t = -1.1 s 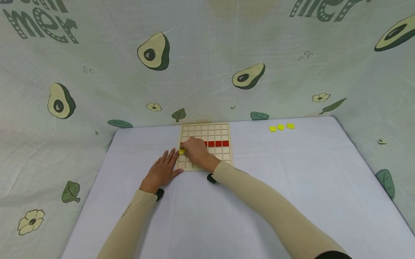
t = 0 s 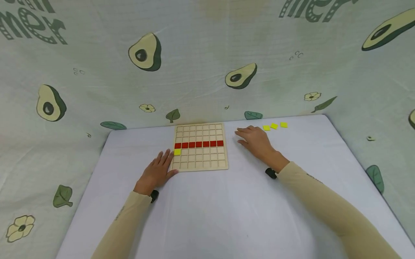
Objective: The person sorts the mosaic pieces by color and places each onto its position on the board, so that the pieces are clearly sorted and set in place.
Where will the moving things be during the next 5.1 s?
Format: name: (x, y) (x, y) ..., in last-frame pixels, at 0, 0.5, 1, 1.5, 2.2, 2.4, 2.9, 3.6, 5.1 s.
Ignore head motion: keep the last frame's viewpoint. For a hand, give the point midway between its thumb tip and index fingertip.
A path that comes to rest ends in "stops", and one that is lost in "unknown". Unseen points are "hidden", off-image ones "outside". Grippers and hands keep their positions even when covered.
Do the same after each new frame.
yellow square mosaic tile: (267, 128) (266, 129) (265, 130) (265, 129) (255, 130) (252, 131) (244, 132) (203, 145) (183, 152)
right hand: (238, 138) (261, 132) (267, 130) (268, 129) (269, 131) (268, 130) (247, 133) (205, 146) (183, 151)

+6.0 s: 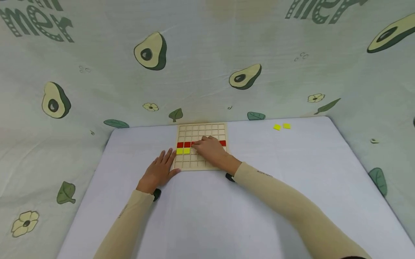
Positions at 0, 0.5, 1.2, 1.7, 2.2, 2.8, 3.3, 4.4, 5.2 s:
yellow square mosaic tile: (278, 127) (278, 127) (278, 127) (276, 128) (275, 128) (275, 129) (273, 130) (239, 136) (202, 147)
right hand: (196, 150) (219, 147) (261, 134) (275, 130) (278, 128) (277, 130) (277, 130) (240, 137) (203, 148)

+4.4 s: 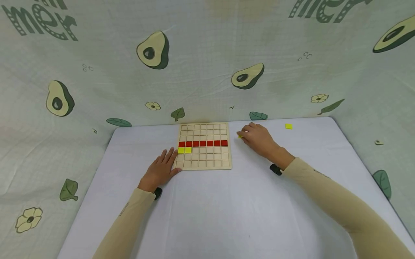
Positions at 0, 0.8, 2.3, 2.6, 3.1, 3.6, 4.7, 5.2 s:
yellow square mosaic tile: (241, 136) (204, 147) (194, 150) stops
right hand: (242, 137) (204, 148) (193, 151) (196, 153) (212, 148) (243, 140) (288, 129) (290, 127)

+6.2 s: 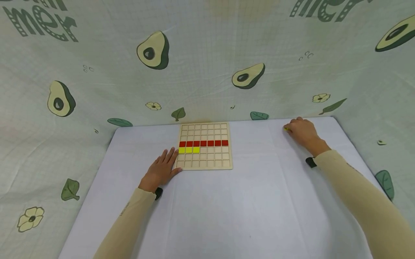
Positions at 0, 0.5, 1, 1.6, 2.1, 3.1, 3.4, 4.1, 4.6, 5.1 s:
yellow square mosaic tile: (287, 129) (266, 133) (239, 140) (215, 146) (203, 148) stops
right hand: (290, 129) (269, 132) (241, 141) (216, 148) (204, 149) (201, 150) (202, 150) (205, 153) (206, 155) (209, 155)

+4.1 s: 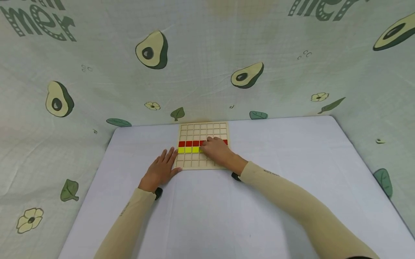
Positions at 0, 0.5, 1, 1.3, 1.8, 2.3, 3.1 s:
right hand: (204, 153) (205, 154) (208, 155) (215, 153) (233, 148) (255, 144) unknown

